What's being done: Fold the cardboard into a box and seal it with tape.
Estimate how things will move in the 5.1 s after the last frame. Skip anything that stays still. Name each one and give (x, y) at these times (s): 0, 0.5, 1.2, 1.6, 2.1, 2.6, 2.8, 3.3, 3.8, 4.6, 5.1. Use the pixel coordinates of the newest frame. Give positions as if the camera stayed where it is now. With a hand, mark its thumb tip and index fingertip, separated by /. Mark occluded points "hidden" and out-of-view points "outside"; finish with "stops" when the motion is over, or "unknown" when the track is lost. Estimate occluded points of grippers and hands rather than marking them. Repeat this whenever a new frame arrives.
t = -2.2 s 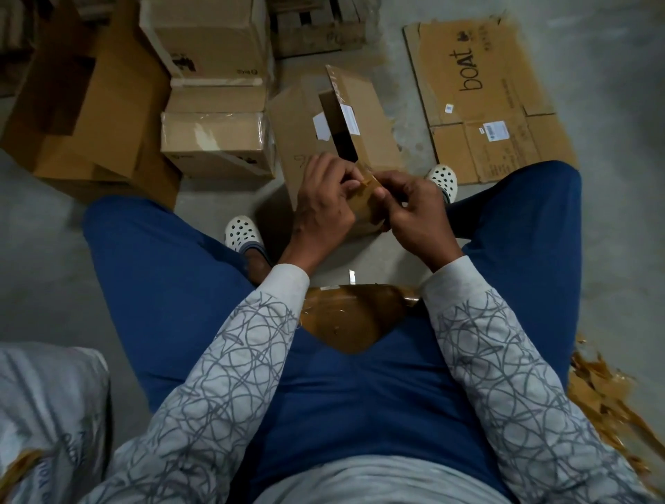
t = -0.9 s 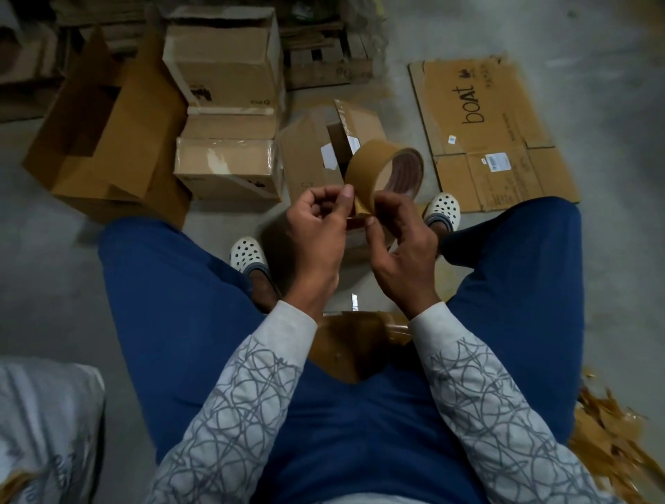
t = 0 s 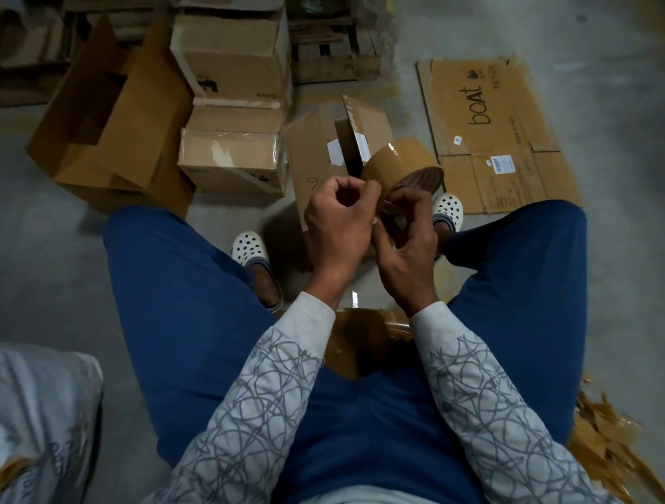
brown packing tape roll: (402, 173) (400, 184) (403, 182) (411, 185) (433, 172) (438, 174) (436, 170) (427, 167) (426, 170) (442, 165) (438, 167)
left hand: (370, 188)/(366, 190) (375, 193)/(368, 184) (370, 192)/(366, 185) (380, 194)/(378, 188) (377, 191)/(373, 178) (405, 171)/(400, 160) (396, 178)/(395, 161) (406, 168)/(406, 157) (404, 181)/(410, 167) (410, 175)/(398, 164) (408, 179)/(404, 172)
right hand: (374, 221)/(390, 199) (394, 198)/(397, 194) (389, 203)/(406, 181) (399, 205)/(416, 183) (432, 192)/(437, 190) (422, 197)/(429, 195) (425, 197)/(436, 192) (423, 193)/(430, 190) (427, 197)/(438, 197) (423, 192)/(438, 195) (421, 193)/(436, 195)

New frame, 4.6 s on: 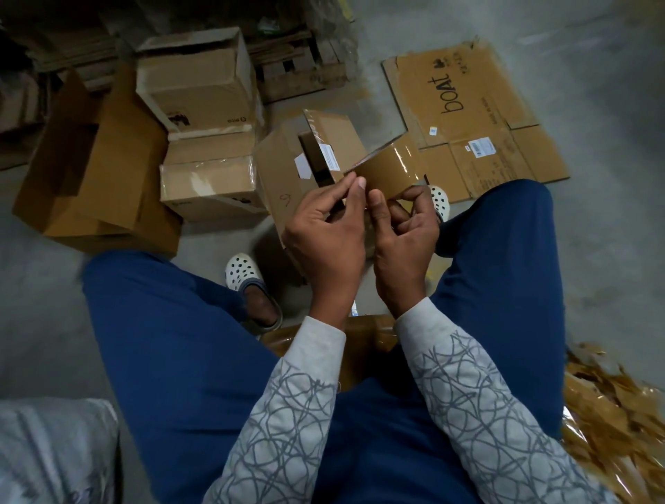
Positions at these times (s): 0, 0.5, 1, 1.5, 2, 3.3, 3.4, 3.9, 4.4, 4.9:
brown packing tape roll: (387, 168) (383, 171) (383, 169) (390, 167) (381, 171) (352, 198) (353, 199) (352, 199) (351, 201) (346, 200)
left hand: (356, 184)/(343, 175) (356, 188)/(350, 182) (360, 189)/(353, 194) (359, 182)/(351, 172) (341, 192)/(329, 176) (339, 198)/(337, 199) (341, 202)/(349, 201) (353, 196)/(354, 215) (350, 191)/(351, 212) (346, 191)/(348, 216)
right hand: (374, 197)/(390, 198) (373, 199)/(387, 199) (374, 193)/(388, 198) (381, 193)/(395, 195) (371, 198)/(387, 199) (370, 216)/(376, 199) (350, 229)/(362, 202) (358, 229)/(354, 221) (357, 232)/(355, 222) (356, 227)/(352, 213)

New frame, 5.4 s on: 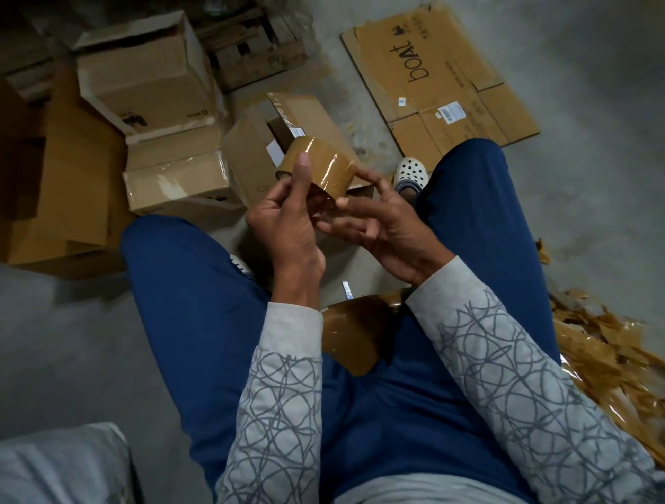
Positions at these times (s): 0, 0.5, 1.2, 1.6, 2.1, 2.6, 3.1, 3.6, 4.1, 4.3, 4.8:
brown packing tape roll: (317, 167) (321, 152) (340, 152) (328, 164) (320, 155) (316, 155) (306, 145) (320, 140) (314, 140) (312, 147) (328, 144)
left hand: (307, 166)/(315, 175) (331, 184)/(336, 188) (346, 186)/(354, 185) (318, 179)/(319, 170) (326, 186)/(334, 173) (320, 192)/(322, 176) (311, 182)/(317, 168) (322, 184)/(332, 166) (322, 182)/(327, 169) (319, 187)/(325, 174) (338, 186)/(339, 179)
right hand: (336, 209)/(344, 177) (357, 188)/(354, 183) (362, 180)/(361, 188) (362, 180)/(368, 189) (356, 187)/(356, 182) (350, 189)/(351, 186) (344, 184)/(349, 173) (352, 180)/(358, 179) (352, 181)/(355, 172) (344, 185)/(341, 186) (356, 178)/(353, 184)

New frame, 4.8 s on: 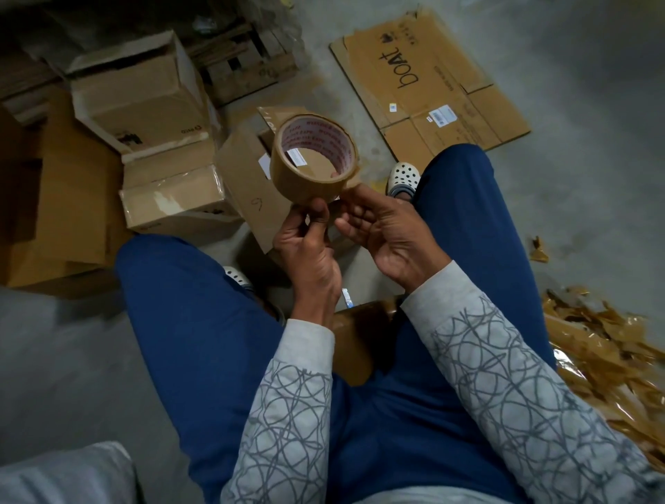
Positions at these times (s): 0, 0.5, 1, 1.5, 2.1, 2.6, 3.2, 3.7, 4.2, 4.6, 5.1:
brown packing tape roll: (314, 158) (312, 165) (301, 181) (292, 190) (296, 189) (299, 188) (295, 193) (296, 195) (290, 195) (286, 196) (295, 193)
left hand: (326, 198)/(326, 192) (312, 197)/(324, 194) (305, 201)/(308, 193) (287, 204)/(285, 199) (297, 208)/(296, 199) (300, 208)/(300, 195) (280, 209)/(288, 199) (289, 207)/(302, 193) (273, 212)/(278, 202) (269, 211)/(270, 202) (287, 210)/(291, 196)
right hand: (344, 189)/(342, 196) (331, 194)/(335, 198) (322, 201)/(328, 214) (334, 219)/(337, 223) (325, 207)/(333, 197) (331, 205)/(334, 206) (317, 223)/(331, 188) (325, 205)/(332, 197) (348, 193)/(348, 193) (355, 176)/(357, 168) (328, 199)/(333, 193)

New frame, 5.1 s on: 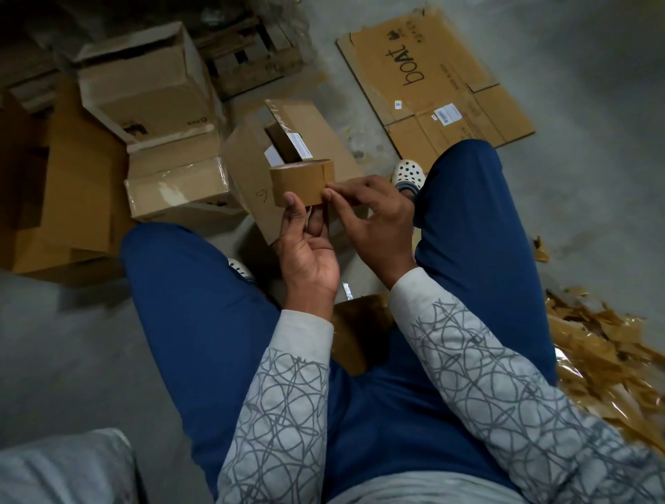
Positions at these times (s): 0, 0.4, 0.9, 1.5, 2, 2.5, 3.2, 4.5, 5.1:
left hand: (295, 198)/(298, 186) (288, 199)/(292, 188) (288, 199)/(292, 188) (290, 197)/(293, 185) (297, 199)/(300, 185) (306, 199)/(303, 187) (290, 199)/(289, 187) (299, 203)/(304, 191) (274, 199)/(282, 193)
right hand: (335, 189)/(340, 184) (344, 186)/(344, 187) (333, 189)/(337, 183) (355, 176)/(348, 171) (340, 182)/(345, 173) (345, 174)/(349, 164) (356, 172)/(356, 174) (345, 191)/(350, 184) (351, 189)/(352, 187)

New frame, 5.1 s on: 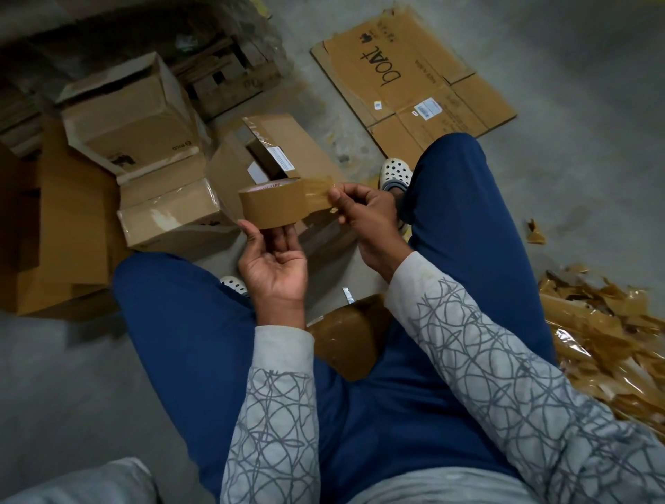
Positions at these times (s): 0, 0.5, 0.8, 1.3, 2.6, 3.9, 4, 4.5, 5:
brown packing tape roll: (274, 203) (249, 218) (290, 220) (356, 200) (340, 230) (324, 295) (311, 295) (277, 289) (283, 287)
left hand: (255, 217)/(262, 210) (205, 228)/(236, 221) (255, 224)/(281, 233) (399, 226)/(339, 160) (362, 241)/(345, 209) (339, 278)/(354, 247) (320, 283)/(345, 249) (289, 283)/(313, 255) (301, 282)/(309, 256)
right hand: (331, 197)/(332, 195) (350, 180)/(345, 179) (337, 183)/(331, 183) (354, 144)/(345, 149) (406, 138)/(402, 124) (400, 152)/(395, 164) (410, 120)/(394, 155) (309, 266)/(311, 266) (317, 241)/(318, 241)

